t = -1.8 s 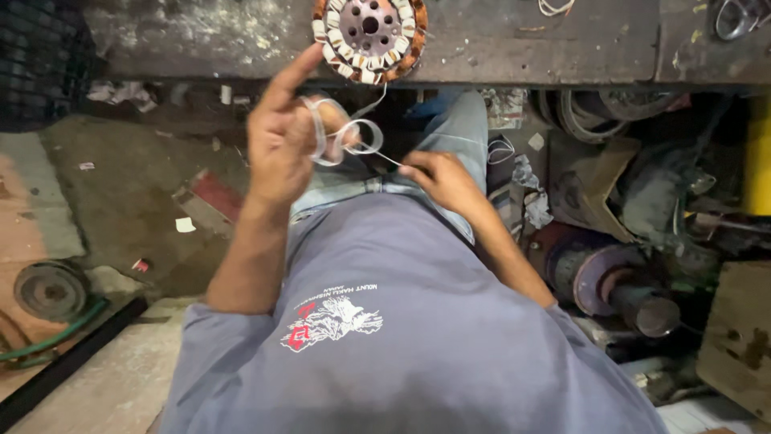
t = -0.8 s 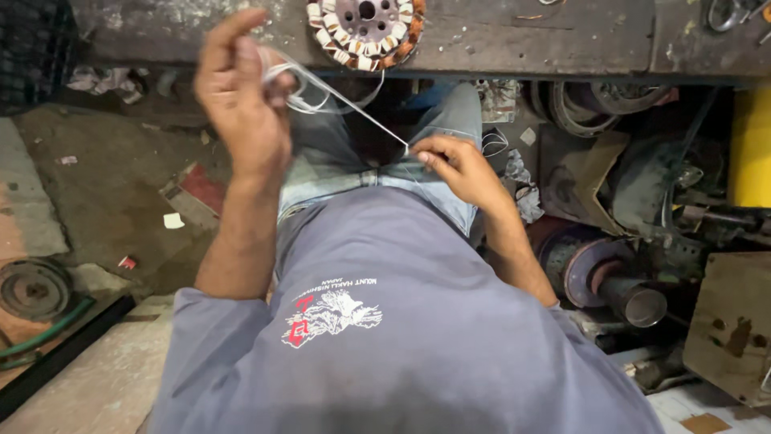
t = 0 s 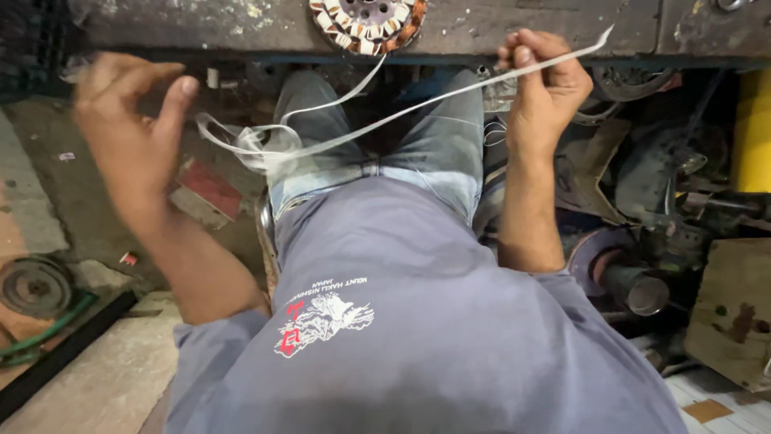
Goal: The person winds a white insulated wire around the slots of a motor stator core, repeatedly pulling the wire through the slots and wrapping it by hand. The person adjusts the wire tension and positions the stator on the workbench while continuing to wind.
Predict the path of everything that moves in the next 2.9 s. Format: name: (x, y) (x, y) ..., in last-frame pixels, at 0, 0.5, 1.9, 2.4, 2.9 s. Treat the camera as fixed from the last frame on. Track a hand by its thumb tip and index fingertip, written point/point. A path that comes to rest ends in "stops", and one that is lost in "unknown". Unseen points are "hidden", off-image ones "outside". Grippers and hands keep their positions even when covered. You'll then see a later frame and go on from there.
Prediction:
white insulated wire: (289, 147) (427, 127) (421, 122) (388, 93) (371, 92)
left hand: (183, 83)/(181, 72) (403, 110)/(409, 89) (409, 116)/(405, 127) (362, 65)/(363, 76) (256, 15)/(260, 28)
right hand: (518, 48)/(523, 35) (420, 110)/(420, 98) (436, 86)/(432, 74) (427, 17)/(426, 3) (418, 3)/outside

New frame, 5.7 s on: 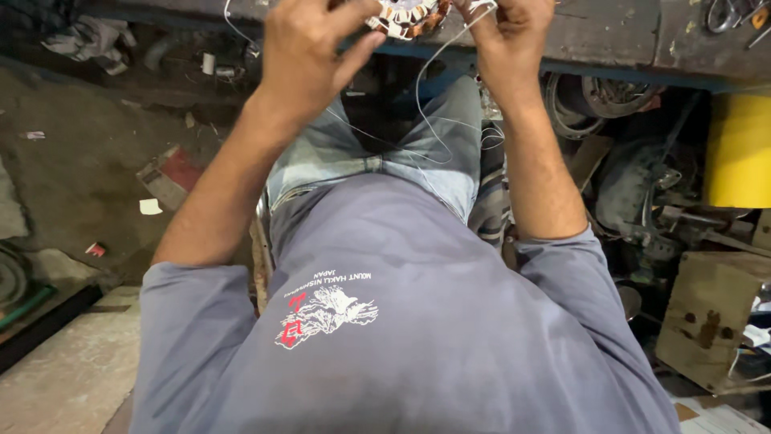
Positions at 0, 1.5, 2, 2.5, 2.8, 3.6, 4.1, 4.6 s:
white insulated wire: (424, 118) hidden (422, 108) (425, 108) (419, 82) (404, 66) (407, 88) (400, 105)
round motor stator with copper coils: (404, 12) (393, 17) (391, 17) (409, 18) (419, 19) (406, 21) stops
left hand: (374, 39)/(369, 18) (411, 13)/(402, 5) (414, 16)/(403, 10) (417, 3)/(407, 0) (410, 17)/(407, 19) (406, 23)/(414, 10) (409, 26)/(415, 14) (413, 23)/(411, 14)

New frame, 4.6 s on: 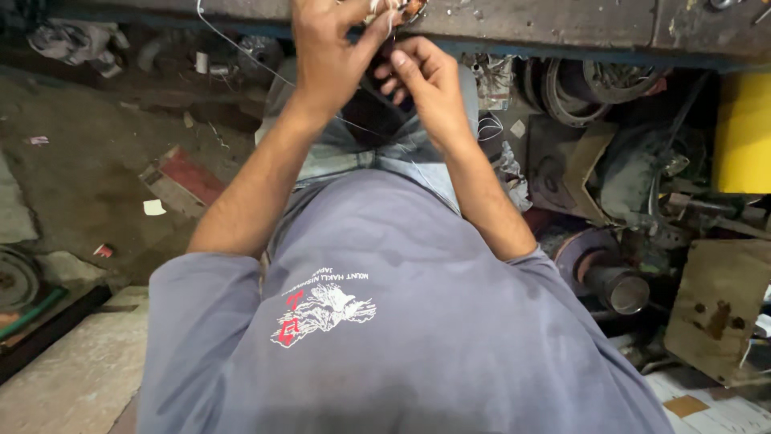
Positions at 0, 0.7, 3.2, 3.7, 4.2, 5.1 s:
white insulated wire: (388, 96) (397, 120) (489, 124) (433, 101) (450, 103) (424, 118)
round motor stator with copper coils: (392, 8) (394, 15) (407, 20) (399, 19) (393, 18) (392, 21)
left hand: (394, 11)/(392, 1) (401, 23)/(385, 15) (418, 13)/(423, 18) unknown
right hand: (398, 55)/(391, 60) (403, 84)/(400, 99) (594, 214)/(585, 223) (458, 111)/(449, 99) (499, 145)/(489, 166) (498, 169)/(493, 201)

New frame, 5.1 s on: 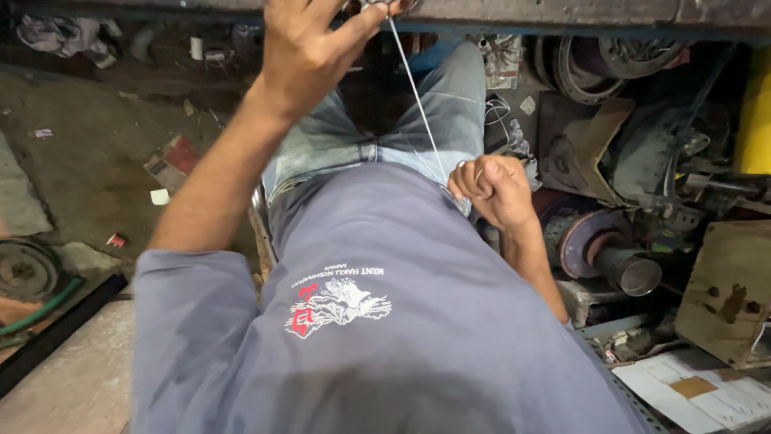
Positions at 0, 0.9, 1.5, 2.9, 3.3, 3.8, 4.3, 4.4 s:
white insulated wire: (420, 108) (362, 63) (398, 116) (368, 41) (397, 83) (400, 92) (363, 30) (358, 32)
left hand: (367, 27)/(377, 12) (311, 46)/(353, 12) (398, 134)/(380, 142) (294, 8)/(324, 32) (393, 81)/(400, 97) (406, 89)/(404, 105) outside outside/(214, 2)
right hand: (498, 163)/(494, 195) (416, 92)/(414, 93) (510, 38)/(516, 30) (429, 91)/(434, 87) (456, 50)/(463, 47) (448, 69)/(447, 66) (539, 133)/(535, 136) (580, 152)/(575, 152)

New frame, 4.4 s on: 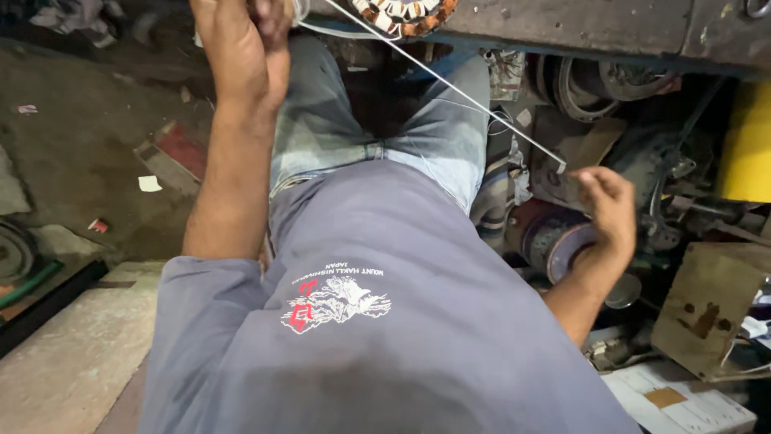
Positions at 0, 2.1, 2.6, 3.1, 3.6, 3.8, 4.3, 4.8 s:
white insulated wire: (385, 41) (418, 95) (386, 56) (402, 66) (410, 57) (414, 61) (419, 84) (429, 78)
round motor stator with copper coils: (404, 10) hidden hidden hidden (404, 21) (404, 17) (418, 22) hidden
left hand: outside/(248, 1) (407, 76)/(411, 80) (374, 62)/(359, 48) (438, 85)/(436, 63) (414, 63)/(404, 62) (411, 69)/(403, 67) (416, 66)/(408, 49) unknown

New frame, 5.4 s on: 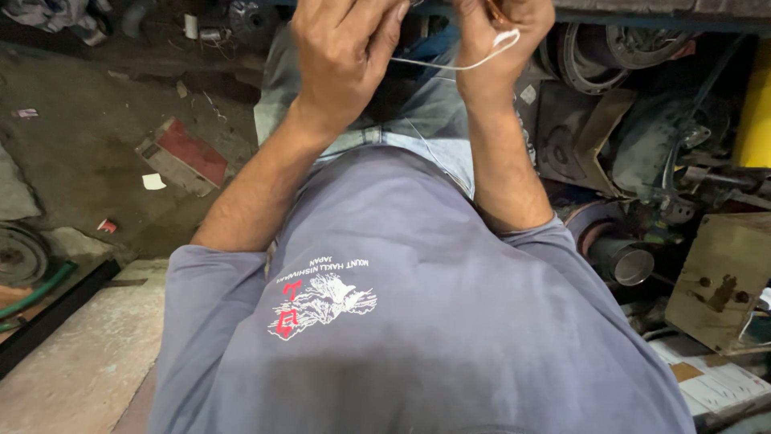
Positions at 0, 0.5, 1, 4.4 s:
white insulated wire: (416, 63) (413, 65) (426, 62) (361, 8)
left hand: (403, 6)/outside (393, 31)/(398, 43) (409, 43)/(400, 18) (378, 20)/(381, 21)

